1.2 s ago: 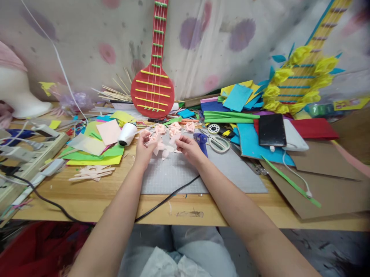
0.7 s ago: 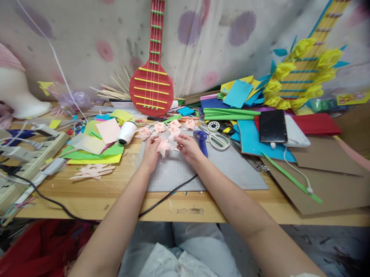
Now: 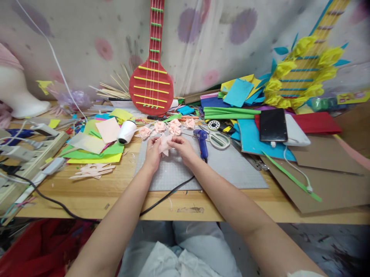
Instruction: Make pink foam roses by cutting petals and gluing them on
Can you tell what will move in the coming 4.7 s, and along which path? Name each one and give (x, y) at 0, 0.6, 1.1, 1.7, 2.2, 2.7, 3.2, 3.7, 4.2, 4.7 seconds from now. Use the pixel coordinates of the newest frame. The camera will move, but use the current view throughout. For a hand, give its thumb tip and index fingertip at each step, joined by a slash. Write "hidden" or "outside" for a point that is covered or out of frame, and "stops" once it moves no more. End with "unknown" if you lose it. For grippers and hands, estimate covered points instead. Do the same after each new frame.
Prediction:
blue hot glue gun: (202, 140) (202, 140) (202, 140) (202, 140) (202, 140) (202, 140) (202, 140) (202, 140) (201, 138) (206, 134)
left hand: (161, 138)/(158, 138) (166, 142)/(159, 138) (166, 143)/(160, 138) (165, 143)/(159, 138) (164, 141)/(159, 137) (152, 134)/(153, 134) (139, 131)/(137, 134) (164, 145)/(165, 153) (167, 151)/(162, 149) (166, 147)/(164, 144)
right hand: (167, 143)/(171, 144) (168, 142)/(172, 143) (168, 142)/(174, 137) (168, 142)/(174, 136) (167, 142)/(173, 137) (168, 141)/(174, 136) (167, 136)/(169, 129) (187, 139)/(186, 135) (194, 144)/(200, 143) (196, 139)/(197, 139)

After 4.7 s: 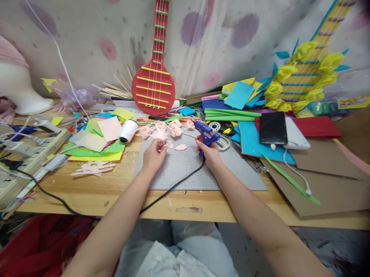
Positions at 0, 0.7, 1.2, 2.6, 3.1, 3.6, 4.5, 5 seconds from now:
blue hot glue gun: (206, 134) (187, 147) (186, 147) (185, 148) (185, 148) (191, 142) (206, 136) (205, 137)
pink foam petal: (164, 145) (163, 144) (164, 145) (163, 143) (163, 144) (162, 143) (150, 138) (154, 134)
left hand: (167, 147)/(164, 143) (166, 146)/(160, 142) (167, 146)/(160, 143) (165, 147)/(158, 138) (167, 147)/(160, 138) (165, 148)/(159, 138) (153, 141)/(147, 135) (156, 136)/(152, 133)
right hand: (196, 140)/(197, 139) (183, 153)/(184, 154) (183, 153)/(183, 152) (181, 154)/(183, 155) (181, 153)/(182, 152) (185, 147)/(186, 147) (202, 138)/(212, 132) (164, 144)/(160, 141)

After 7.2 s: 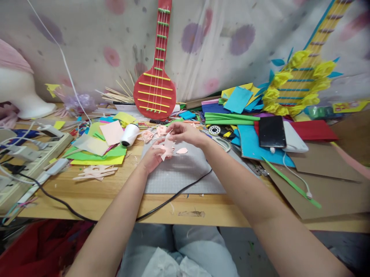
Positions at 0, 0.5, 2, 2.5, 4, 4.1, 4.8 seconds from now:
partly assembled pink foam rose: (166, 149) (166, 151) (168, 154) (161, 145) (167, 138) (168, 138) (168, 149)
left hand: (165, 152)/(167, 140) (160, 139)/(171, 142) (171, 153)/(171, 144) (164, 145)/(159, 136) (146, 134)/(158, 137) (148, 136)/(152, 140) (157, 140)/(164, 140)
right hand: (168, 139)/(168, 133) (170, 139)/(168, 133) (166, 144)/(166, 138) (165, 144)/(168, 136) (171, 140)/(173, 133) (173, 138)/(174, 135) (172, 147)/(174, 142)

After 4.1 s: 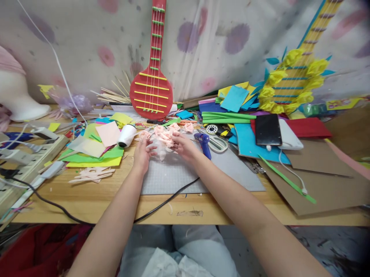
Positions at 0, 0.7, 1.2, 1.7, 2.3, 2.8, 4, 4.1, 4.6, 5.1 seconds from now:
partly assembled pink foam rose: (165, 138) (166, 149) (166, 151) (163, 169) (163, 169) (170, 153) (164, 152) stops
left hand: (145, 136)/(149, 141) (155, 140)/(161, 141) (163, 151)/(159, 140) (160, 147)/(156, 142) (150, 138)/(149, 148) (152, 141)/(154, 149) (164, 151)/(156, 139) (164, 151)/(155, 138) (164, 153)/(157, 138) (161, 148)/(157, 139)
right hand: (170, 138)/(171, 135) (170, 147)/(171, 142) (169, 148)/(172, 142) (170, 150)/(173, 144) (172, 162)/(170, 155) (177, 146)/(178, 143) (170, 146)/(172, 141) (168, 148)/(171, 141) stops

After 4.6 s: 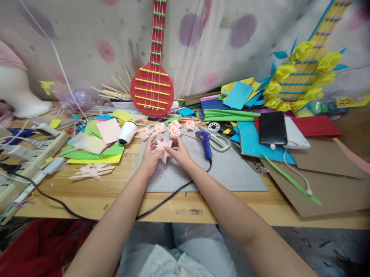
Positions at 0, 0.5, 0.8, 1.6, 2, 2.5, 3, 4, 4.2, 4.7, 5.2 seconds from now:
blue hot glue gun: (206, 142) (206, 142) (206, 142) (206, 142) (206, 142) (204, 138) (206, 137) (215, 136) (214, 136) (208, 135) (187, 148)
partly assembled pink foam rose: (164, 149) (163, 152) (164, 154) (169, 152) (149, 141) (158, 139) stops
pink foam petal: (162, 154) (162, 154) (162, 154) (162, 154) (162, 154) (162, 154) (162, 154) (161, 152) (162, 151) (155, 145) (160, 145)
left hand: (164, 151)/(158, 135) (161, 146)/(157, 137) (156, 140)/(157, 138) (165, 145)/(163, 141) (151, 140)/(144, 137) (155, 139)/(150, 133) (167, 156)/(166, 154) (160, 155)/(160, 151) (161, 155)/(161, 154) (157, 146)/(155, 146) (159, 145)/(153, 144)
right hand: (166, 147)/(170, 139) (166, 146)/(170, 140) (167, 145)/(171, 140) (170, 143)/(173, 139) (180, 135)/(182, 130) (194, 143)/(203, 134) (200, 143)/(203, 142) (206, 139)/(207, 138) (205, 140)/(207, 138) (199, 141)/(200, 141) (184, 155)/(184, 153)

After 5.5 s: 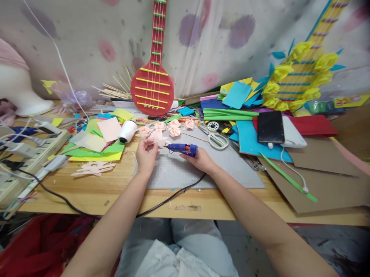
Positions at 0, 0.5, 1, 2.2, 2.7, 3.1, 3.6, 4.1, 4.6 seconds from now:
blue hot glue gun: (183, 149) (184, 148) (185, 146) (185, 147) (183, 147) (182, 147) (184, 146) (204, 133) (201, 136)
pink foam petal: (161, 144) (161, 143) (161, 142) (161, 142) (161, 141) (161, 142) (161, 142) (153, 141) (149, 141)
right hand: (181, 155)/(182, 154) (181, 154)/(183, 153) (182, 152)/(185, 151) (181, 153)/(184, 152) (180, 153)/(184, 152) (179, 153)/(181, 152) (181, 152)/(184, 151) (196, 137)/(197, 139) (196, 141)/(203, 135)

